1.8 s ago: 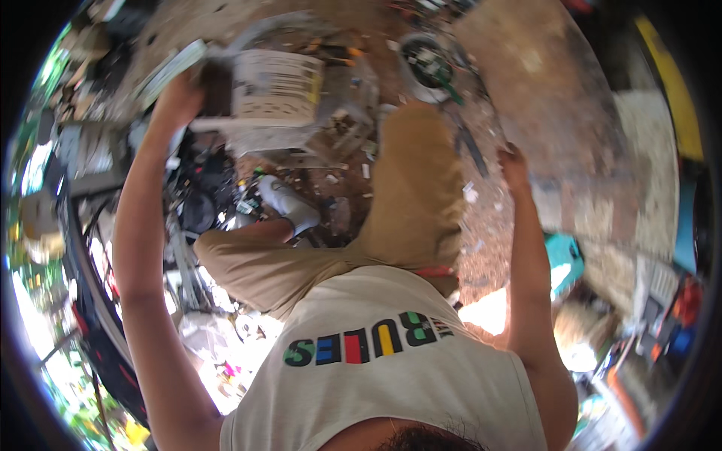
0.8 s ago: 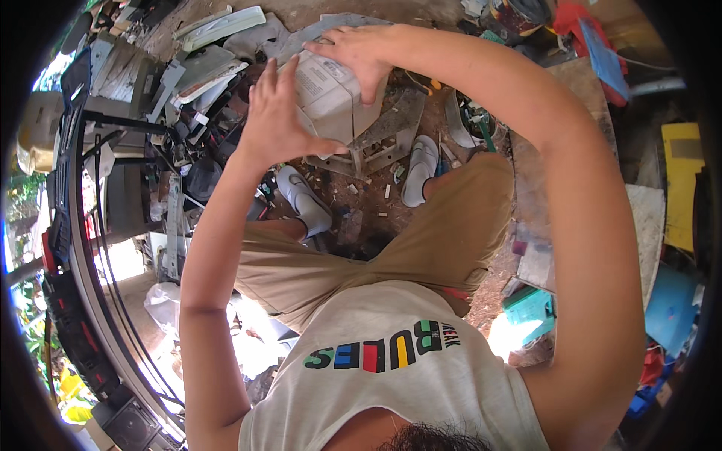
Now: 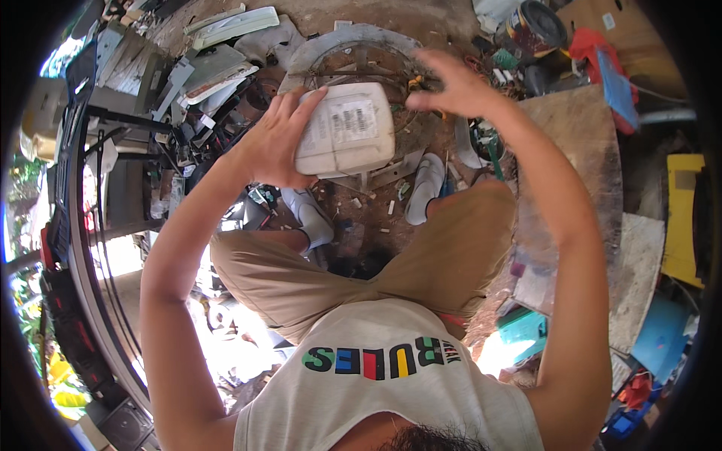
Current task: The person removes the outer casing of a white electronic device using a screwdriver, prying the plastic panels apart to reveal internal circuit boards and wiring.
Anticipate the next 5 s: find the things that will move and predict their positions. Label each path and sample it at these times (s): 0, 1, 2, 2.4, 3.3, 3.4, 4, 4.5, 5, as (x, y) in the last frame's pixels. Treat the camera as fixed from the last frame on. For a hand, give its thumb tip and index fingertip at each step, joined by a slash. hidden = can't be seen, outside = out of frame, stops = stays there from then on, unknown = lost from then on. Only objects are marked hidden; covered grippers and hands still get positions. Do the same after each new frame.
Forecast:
white electronic device with green circuit board: (344, 129) (340, 137) (331, 132) (338, 129) (344, 92) (353, 106) (356, 107) (359, 105) (362, 106)
pliers with black and orange handles: (415, 83) (501, 205) hidden hidden hidden hidden hidden hidden hidden
long metal blade with green handle: hidden hidden hidden hidden (574, 251) (568, 221) (453, 174) (455, 176) (412, 190)
left hand: (307, 173)/(322, 86) (312, 183)/(266, 86) (278, 119)/(285, 122) (299, 119)/(295, 120) (338, 126)/(332, 128) (342, 151)/(336, 150) (346, 159)/(341, 156) stops
right hand: (410, 110)/(420, 51) (495, 223)/(496, 216) (450, 236)/(463, 237) (448, 241)/(455, 245) (564, 261)/(569, 238) (537, 249)/(546, 224) (455, 185)/(452, 174) (418, 192)/(424, 179) (448, 168)/(454, 163)

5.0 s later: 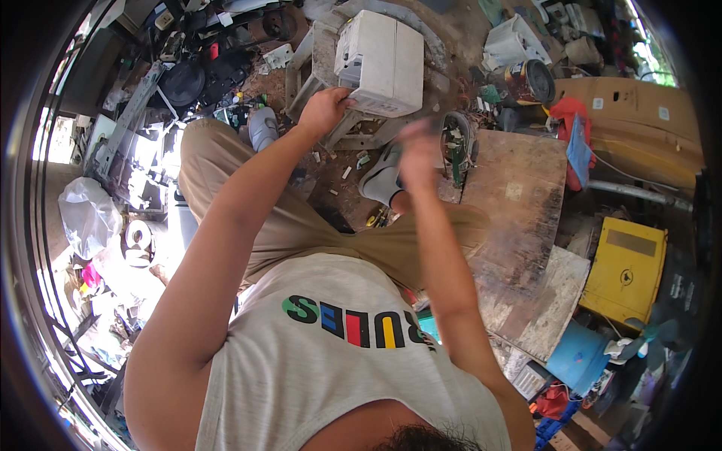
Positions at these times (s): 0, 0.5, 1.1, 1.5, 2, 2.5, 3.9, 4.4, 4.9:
white electronic device with green circuit board: (380, 64) (379, 65) (362, 67) (386, 70) (419, 87) (421, 61) (426, 80) (418, 87) (418, 101)
white plastic casing half: hidden hidden hidden hidden hidden hidden (355, 35) (345, 28) (387, 25)
long metal blade with green handle: (420, 133) (466, 95) (445, 61) (437, 65) stops
left hand: (350, 102)/(347, 96) (323, 49)/(306, 44) (350, 30)/(343, 43) (379, 26)/(362, 32) (397, 75)/(412, 40) (349, 60)/(432, 32) (319, 35)/outside (335, 9)/outside (375, 6)/outside
right hand: (459, 125)/(460, 125) (442, 112)/(440, 125) (447, 85)/(454, 79) (428, 77)/(445, 63) (426, 108)/(420, 51) (399, 103)/(434, 41) (430, 134)/(470, 85) (425, 130)/(469, 88) (434, 139)/(468, 114)

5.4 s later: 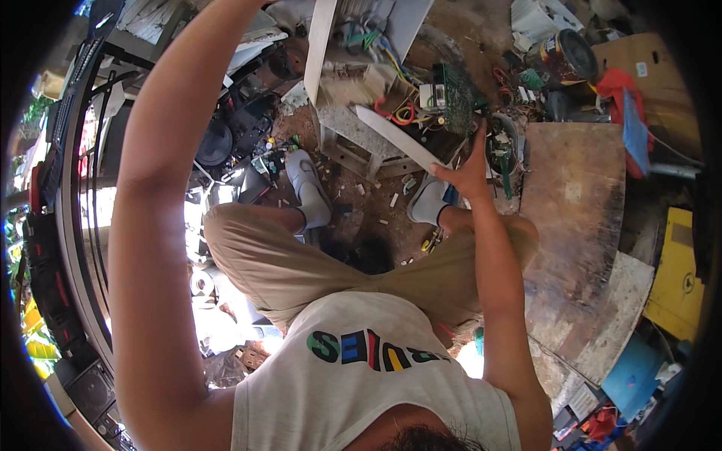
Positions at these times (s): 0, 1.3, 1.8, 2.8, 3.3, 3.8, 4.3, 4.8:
white electronic device with green circuit board: (423, 113) (426, 129) (431, 131) (412, 128) (381, 102) (357, 97) (363, 97) (435, 130)
white plastic casing half: (359, 45) (346, 68) (348, 71) (295, 65) (280, 34) (269, 27) (278, 23) (321, 67)
orange-handled screwdriver: hidden hidden hidden hidden (437, 270) (437, 270) (432, 272) (466, 242)
left hand: outside (327, 12)/outside (327, 18)/(329, 3) (274, 17)/(289, 19) outside/(279, 3) (261, 12)/(250, 27) (269, 16)/(257, 34) (304, 35)/(302, 37)
right hand: (432, 164)/(481, 117) (419, 159)/(463, 100) (419, 163)/(458, 96) (561, 194)/(565, 178) (447, 271)/(445, 272) (435, 270)/(431, 275) (432, 269)/(431, 279) (428, 289)/(429, 296)

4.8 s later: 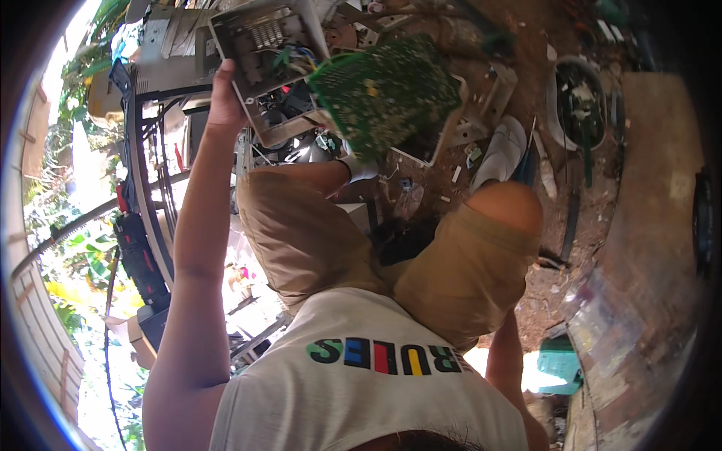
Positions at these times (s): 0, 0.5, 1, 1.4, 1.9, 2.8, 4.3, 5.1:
white plastic casing half: (271, 68) (289, 65) (280, 74) (280, 74) (273, 79) (280, 61) (307, 68) (309, 66)
orange-handled screwdriver: (521, 240) (573, 115) (230, 57) (221, 62) (206, 71) (224, 44) (220, 35) hidden
left hand: (219, 64)/(246, 48) (238, 72)/(264, 30) (231, 75)/(265, 29) (230, 74)/(266, 30) (228, 72)/(265, 29) (266, 53)/(268, 23) (250, 47)/(282, 29) (250, 45)/(281, 25)
right hand: (505, 278)/(506, 285) (581, 168)/(584, 118) (241, 55)/(271, 60) (234, 62)/(258, 67) (216, 70)/(243, 69) (221, 46)/(249, 41) (210, 32)/(213, 14) (211, 26)/(219, 8)

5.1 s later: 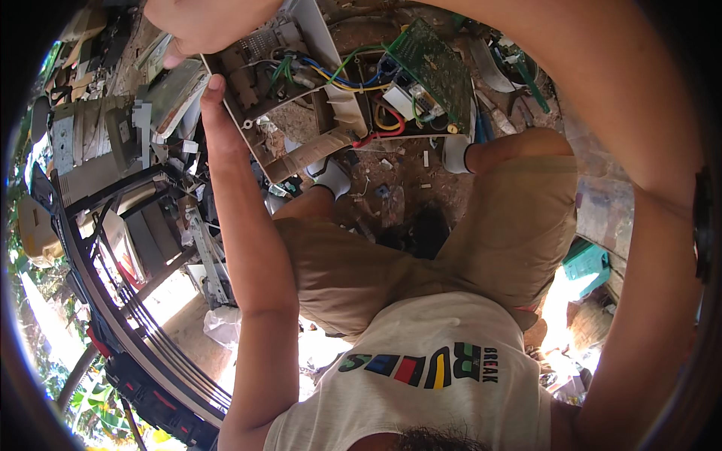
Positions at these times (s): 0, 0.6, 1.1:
left hand: (212, 78)/(233, 53) (212, 80)/(237, 55) (228, 68)/(237, 57)
right hand: (187, 33)/(191, 13) (184, 27)/(191, 8) (236, 21)/(253, 20)

